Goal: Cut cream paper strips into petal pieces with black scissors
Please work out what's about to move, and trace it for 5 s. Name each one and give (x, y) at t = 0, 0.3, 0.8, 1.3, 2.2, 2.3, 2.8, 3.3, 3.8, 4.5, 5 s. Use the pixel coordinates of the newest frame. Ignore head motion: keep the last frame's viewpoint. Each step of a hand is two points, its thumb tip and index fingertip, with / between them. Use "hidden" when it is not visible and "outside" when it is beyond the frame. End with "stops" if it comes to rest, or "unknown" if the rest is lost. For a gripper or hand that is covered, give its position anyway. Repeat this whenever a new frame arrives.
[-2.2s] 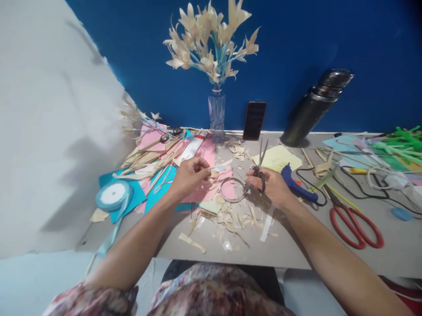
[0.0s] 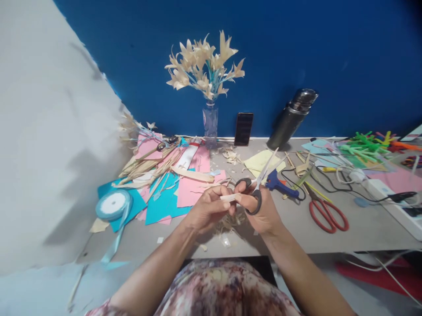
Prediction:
short cream paper petal strip: (229, 197) (228, 196) (233, 192) (231, 192) (232, 190) (233, 191) (232, 192) (229, 196) (230, 197) (232, 198) (239, 189)
left hand: (233, 204)/(228, 205) (236, 200)/(231, 202) (239, 193)/(234, 199) (235, 195)/(231, 200) (236, 195)/(229, 199) (235, 195)/(230, 200) (235, 200)/(235, 198) (232, 202)/(228, 202) (232, 203)/(231, 204) (229, 202)/(230, 201) (237, 192)/(231, 198)

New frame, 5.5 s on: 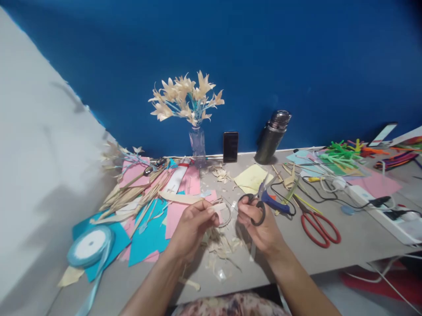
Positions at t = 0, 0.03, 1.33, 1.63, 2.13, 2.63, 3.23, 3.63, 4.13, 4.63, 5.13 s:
black-handled scissors: (256, 201) (254, 202) (255, 209) (245, 217) (249, 218) (248, 214) (247, 213) (235, 238) (234, 249) (235, 251) (236, 254)
short cream paper petal strip: (218, 207) (218, 208) (220, 221) (222, 228) (225, 225) (223, 212) (228, 226) (216, 223) (216, 228) (215, 228) (214, 231)
left hand: (216, 208)/(214, 214) (217, 208)/(214, 215) (217, 222)/(212, 227) (220, 229)/(214, 231) (233, 231)/(226, 232) (231, 218)/(230, 215) (225, 228)/(221, 229) (214, 221)/(208, 224) (215, 225)/(210, 225) (216, 225)/(211, 226) (214, 229)/(209, 228)
right hand: (241, 205)/(242, 202) (238, 206)/(240, 203) (237, 220)/(239, 218) (229, 233)/(233, 224) (230, 230)/(236, 225) (225, 219)/(232, 221) (230, 225)/(234, 217) (230, 254)/(226, 249) (231, 274)/(235, 277) (232, 276)/(241, 278) (232, 277)/(247, 280)

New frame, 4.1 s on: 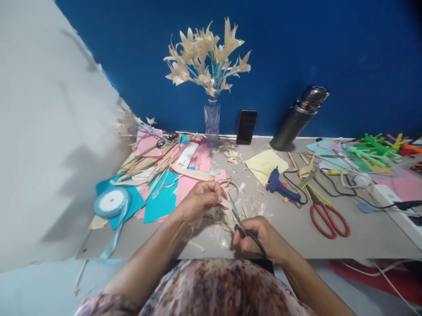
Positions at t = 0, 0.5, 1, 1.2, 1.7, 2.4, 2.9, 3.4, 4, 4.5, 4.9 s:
black-handled scissors: (241, 226) (240, 227) (241, 229) (247, 221) (262, 188) (237, 199) (232, 206) (232, 207) (232, 208) (247, 200) (254, 195)
short cream paper petal strip: (226, 204) (225, 204) (223, 206) (226, 202) (236, 186) (227, 185) (226, 181) (227, 181) (226, 182) (226, 187) (235, 206)
left hand: (225, 201)/(220, 201) (226, 202)/(220, 201) (223, 205)/(218, 203) (224, 196)/(218, 197) (233, 187)/(228, 195) (230, 189)/(225, 194) (230, 185)/(225, 192) (230, 187)/(224, 193) (229, 187)/(224, 194) (229, 192)/(225, 196) (239, 210)/(233, 211)
right hand: (237, 246)/(238, 249) (236, 247)/(244, 251) (236, 248)/(249, 253) (242, 237)/(244, 244) (241, 192)/(243, 187) (230, 205)/(228, 212) (219, 215)/(228, 225) (220, 215)/(231, 227) (220, 215)/(231, 228) (231, 203)/(235, 211) (235, 205)/(237, 200)

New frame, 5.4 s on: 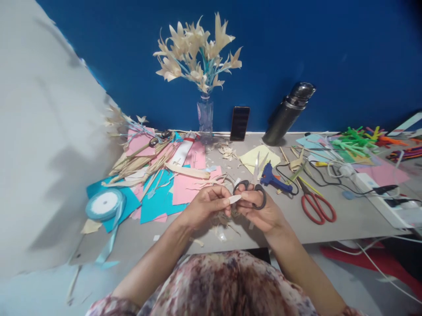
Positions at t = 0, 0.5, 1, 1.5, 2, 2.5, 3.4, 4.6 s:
black-handled scissors: (253, 186) (252, 188) (253, 192) (256, 188) (254, 193) (236, 208) (233, 212) (250, 192)
short cream paper petal strip: (234, 199) (232, 192) (233, 195) (233, 192) (230, 194) (221, 192) (220, 193) (228, 202)
left hand: (233, 201)/(230, 205) (231, 194)/(226, 197) (231, 195)/(227, 199) (234, 197)/(228, 196) (233, 199)/(229, 198) (224, 189)/(218, 191) (224, 194)/(220, 196) (227, 204)/(224, 204)
right hand: (241, 195)/(241, 193) (234, 197)/(236, 192) (235, 201)/(237, 195) (236, 192)/(238, 191) (233, 196)/(237, 195) (231, 217)/(233, 227) (229, 223)/(238, 236) (234, 203)/(235, 200)

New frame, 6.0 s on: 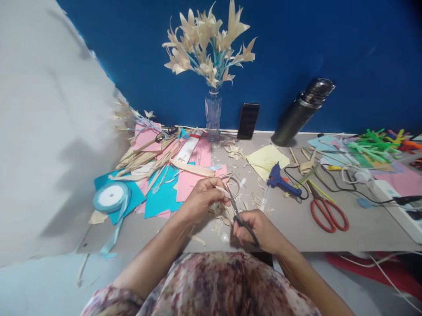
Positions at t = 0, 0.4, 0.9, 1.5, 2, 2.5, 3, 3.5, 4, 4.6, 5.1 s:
black-handled scissors: (239, 218) (239, 220) (238, 222) (260, 196) (258, 195) (250, 184) (252, 199) (251, 208) (251, 210) (250, 210) (251, 183)
short cream paper petal strip: (224, 192) (223, 193) (223, 195) (234, 194) (234, 189) (229, 186) (224, 179) (223, 181) (223, 183) (224, 183) (232, 183)
left hand: (226, 196)/(224, 196) (226, 198)/(222, 197) (226, 200)/(225, 197) (236, 205)/(234, 198) (237, 194)/(231, 197) (225, 185)/(222, 186) (224, 186)/(219, 177) (224, 190)/(223, 175) (224, 190)/(222, 175) (225, 190)/(222, 175) (229, 181)/(221, 175)
right hand: (231, 234)/(239, 237) (231, 239)/(238, 240) (230, 241)/(238, 242) (237, 197)/(241, 196) (236, 195)/(239, 197) (237, 192)/(237, 194) (257, 208)/(249, 223) (255, 220)/(260, 234) (251, 226)/(259, 235) (248, 229)/(259, 235) (231, 191)/(235, 185)

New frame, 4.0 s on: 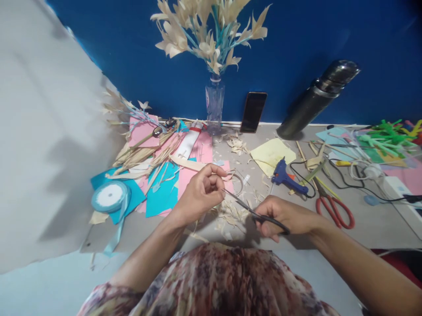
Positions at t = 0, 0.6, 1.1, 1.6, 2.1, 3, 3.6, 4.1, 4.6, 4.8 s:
black-handled scissors: (257, 214) (256, 214) (258, 186) (258, 186) (265, 184) (280, 154) (271, 162) (261, 171) stops
short cream paper petal strip: (228, 186) (229, 186) (237, 186) (237, 191) (240, 188) (235, 145) hidden hidden hidden hidden
thin cream paper strip: hidden hidden hidden hidden hidden hidden (214, 180) (214, 180) (225, 175) (234, 179)
left hand: (229, 195)/(226, 178) (230, 194)/(227, 178) (234, 184)/(225, 176) (239, 193)/(233, 194) (237, 190)/(232, 192) (239, 144)/(233, 148) (214, 135)/(212, 140) (202, 178)/(204, 181) (216, 183)/(217, 184) (227, 187)/(229, 190)
right hand: (258, 234)/(265, 240) (255, 235)/(266, 240) (237, 195)/(240, 186) (236, 191)/(240, 187) (249, 191)/(247, 184) (259, 162)/(262, 161) (256, 167)/(259, 166) (250, 174)/(252, 173) (242, 184)/(244, 169) (244, 182)/(246, 173)

